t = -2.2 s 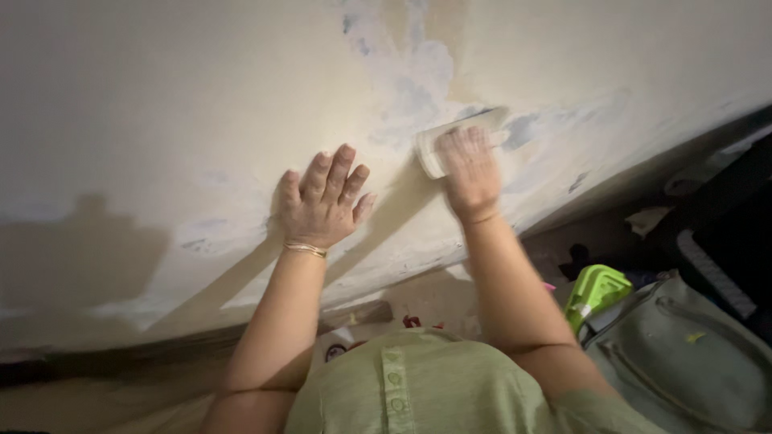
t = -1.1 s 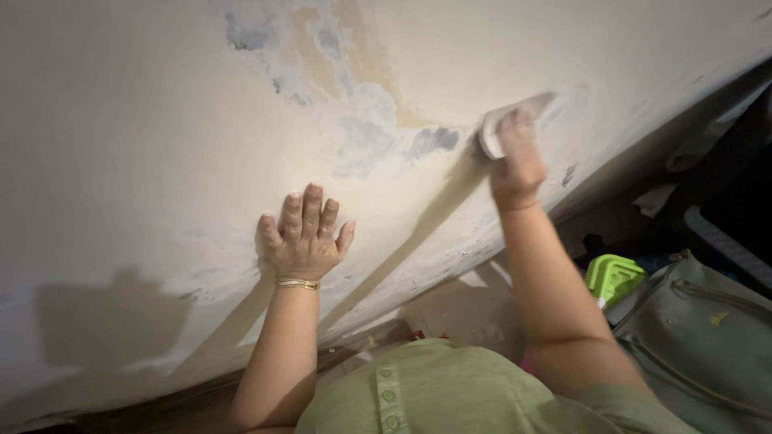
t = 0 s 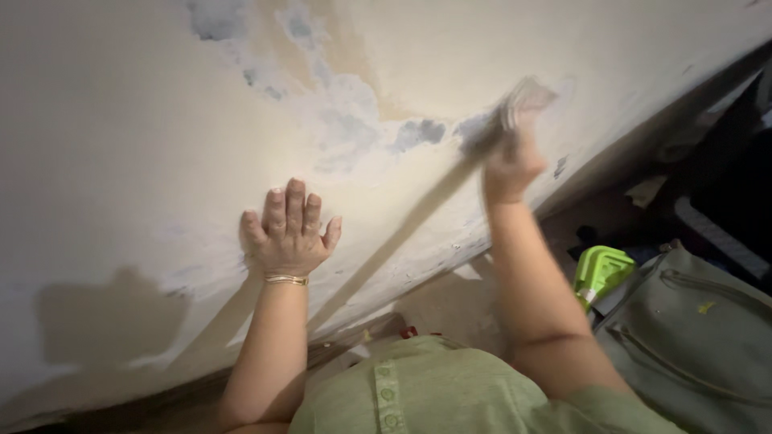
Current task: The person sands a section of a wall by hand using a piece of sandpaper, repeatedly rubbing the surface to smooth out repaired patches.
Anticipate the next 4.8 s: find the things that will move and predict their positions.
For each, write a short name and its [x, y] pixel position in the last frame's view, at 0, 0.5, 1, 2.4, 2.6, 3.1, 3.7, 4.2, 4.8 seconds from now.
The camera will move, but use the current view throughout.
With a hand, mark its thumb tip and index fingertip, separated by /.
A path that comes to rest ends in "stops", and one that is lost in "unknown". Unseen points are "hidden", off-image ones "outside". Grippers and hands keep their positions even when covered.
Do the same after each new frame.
folded piece of sandpaper: [525, 101] [479, 123] [486, 118] [493, 235] [500, 249] [512, 229] [484, 138] [474, 96] [448, 145]
left hand: [335, 216]/[312, 192] [333, 216]/[311, 194] [333, 217]/[310, 194] [470, 221]/[451, 186] [481, 221]/[475, 208] [475, 223]/[468, 219] [340, 217]/[332, 188] [323, 211]/[308, 178] [317, 207]/[300, 177]
right hand: [504, 119]/[503, 109] [469, 139]/[474, 118] [462, 136]/[459, 125] [508, 228]/[500, 213] [515, 240]/[506, 223] [536, 224]/[513, 209] [465, 171]/[484, 144] [451, 130]/[473, 93] [436, 159]/[446, 128]

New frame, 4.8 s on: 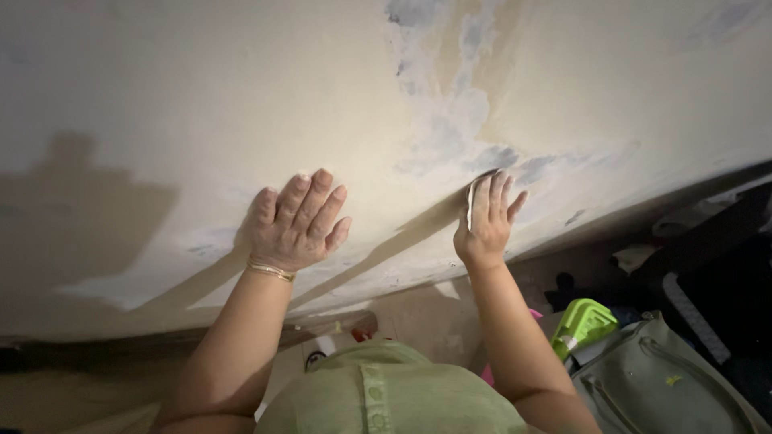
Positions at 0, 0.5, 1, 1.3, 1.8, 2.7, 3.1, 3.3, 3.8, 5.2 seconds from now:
folded piece of sandpaper: [485, 190] [487, 198] [493, 188] [522, 145] [500, 145] [526, 139] [455, 214] [460, 207] [426, 210] [413, 218]
left hand: [346, 220]/[344, 187] [338, 222]/[334, 190] [330, 227]/[325, 196] [326, 226]/[323, 194] [320, 224]/[323, 196] [367, 216]/[403, 202] [368, 216]/[382, 191] [362, 216]/[372, 190] [352, 212]/[351, 176] [355, 233]/[346, 178]
right hand: [469, 201]/[488, 174] [477, 210]/[486, 183] [486, 199]/[495, 166] [493, 175]/[524, 136] [473, 173]/[500, 133] [494, 171]/[512, 132] [442, 221]/[442, 199] [450, 213]/[446, 193] [408, 213]/[405, 194] [408, 221]/[390, 200]

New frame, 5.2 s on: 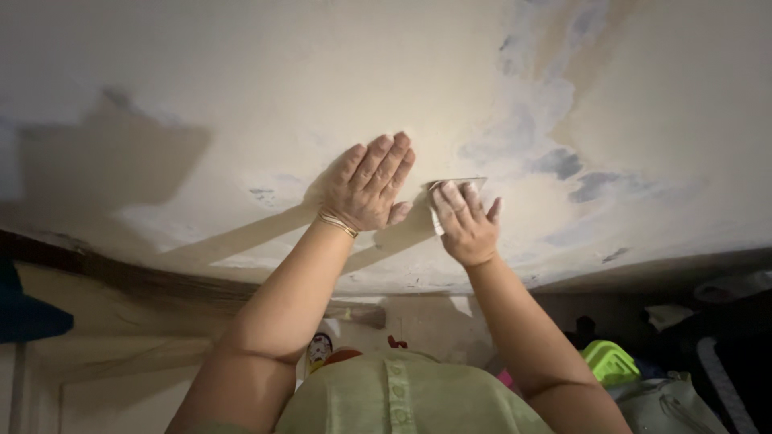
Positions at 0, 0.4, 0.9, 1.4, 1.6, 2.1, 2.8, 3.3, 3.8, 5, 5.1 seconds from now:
folded piece of sandpaper: [456, 200] [447, 188] [454, 191] [455, 184] [461, 145] [504, 115] [485, 151] [485, 164] [502, 157] [504, 161] [530, 128]
left hand: [406, 199]/[410, 144] [408, 200]/[410, 145] [409, 201]/[409, 146] [408, 201]/[407, 146] [408, 203]/[408, 147] [413, 204]/[415, 151] [403, 175]/[405, 123] [407, 181]/[410, 129] [406, 185]/[410, 134] [401, 190]/[405, 137] [401, 189]/[405, 137]
right hand: [450, 202]/[438, 179] [435, 197]/[430, 172] [446, 194]/[434, 169] [443, 189]/[435, 168] [452, 158]/[447, 129] [482, 135]/[490, 101] [462, 165]/[472, 137] [466, 171]/[476, 147] [471, 169]/[487, 143] [481, 166]/[497, 145] [504, 145]/[525, 119]

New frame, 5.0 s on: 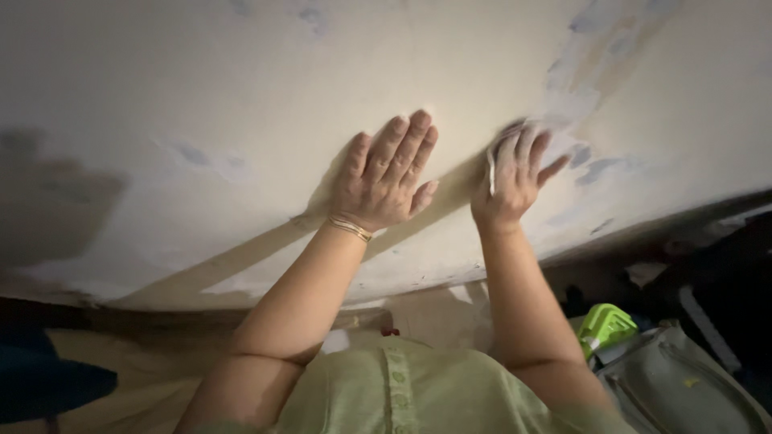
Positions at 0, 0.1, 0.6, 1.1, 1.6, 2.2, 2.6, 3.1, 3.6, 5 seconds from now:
folded piece of sandpaper: [519, 145] [543, 110] [540, 112] [543, 107] [548, 109] [529, 133] [540, 108] [529, 120] [544, 93] [488, 234]
left hand: [427, 183]/[429, 133] [428, 182]/[429, 133] [429, 180]/[428, 130] [428, 181]/[429, 130] [428, 182]/[430, 131] [427, 183]/[429, 130] [427, 182]/[429, 129] [424, 182]/[424, 131] [424, 188]/[427, 134] [457, 227]/[457, 231]
right hand: [497, 153]/[511, 130] [519, 129]/[537, 102] [513, 133]/[537, 104] [520, 131]/[539, 100] [517, 135]/[538, 105] [501, 149]/[520, 121] [507, 131]/[531, 97] [491, 141]/[512, 112] [509, 120]/[539, 85] [531, 249]/[503, 230]

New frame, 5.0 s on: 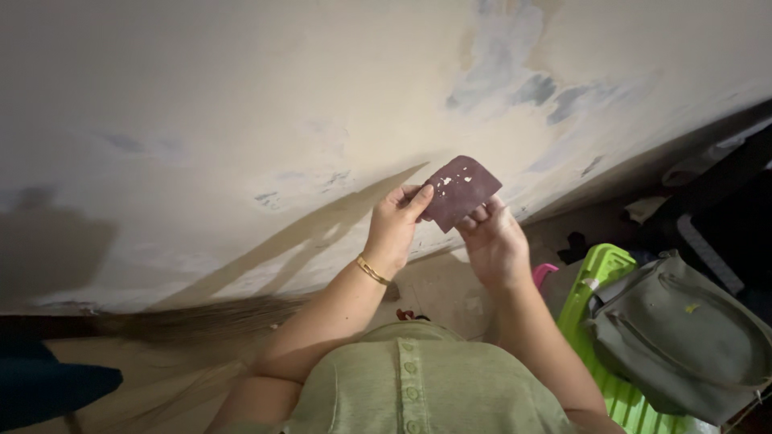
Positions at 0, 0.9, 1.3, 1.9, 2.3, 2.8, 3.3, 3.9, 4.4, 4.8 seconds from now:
folded piece of sandpaper: [461, 192] [535, 140] [462, 85] outside [500, 47] [505, 34] [531, 13] outside [549, 0] [510, 66]
left hand: [429, 189]/[430, 193] [401, 172]/[404, 161] [335, 161]/[326, 130] [343, 137]/[325, 92] [337, 135]/[322, 91] [336, 138]/[321, 95] [333, 137]/[316, 95] [331, 136]/[316, 93] [328, 137]/[314, 93] [327, 135]/[310, 89]
right hand: [507, 202]/[476, 186] [550, 160]/[548, 141] [449, 111]/[448, 82] [487, 21]/outside [466, 79]/[483, 35] [468, 67]/[488, 21] [491, 43]/outside [510, 7]/outside [500, 44]/[520, 1] [478, 95]/[493, 61]

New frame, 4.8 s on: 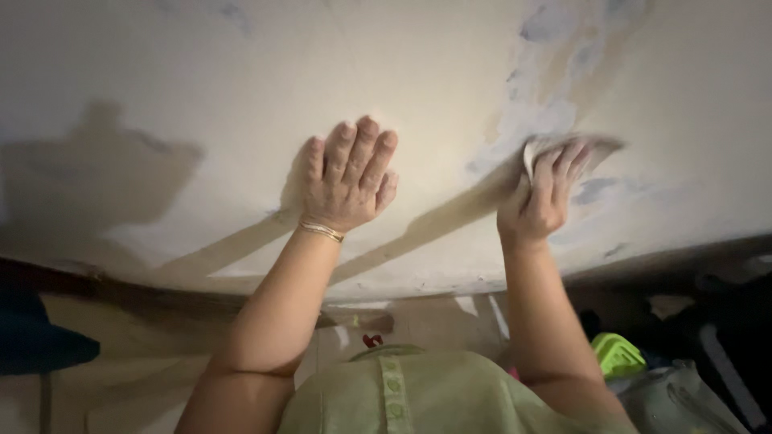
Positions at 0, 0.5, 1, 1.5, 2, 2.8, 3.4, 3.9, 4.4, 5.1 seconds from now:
folded piece of sandpaper: [564, 156] [576, 152] [581, 146] [568, 160] [576, 152] [594, 131] [556, 165] [562, 169] [556, 166] [617, 113]
right hand: [530, 173]/[550, 148] [540, 167]/[562, 143] [542, 162]/[564, 136] [534, 172]/[552, 149] [539, 163]/[562, 138] [552, 155]/[571, 128] [530, 177]/[547, 150] [531, 173]/[550, 149] [520, 180]/[538, 154] [567, 134]/[598, 100]

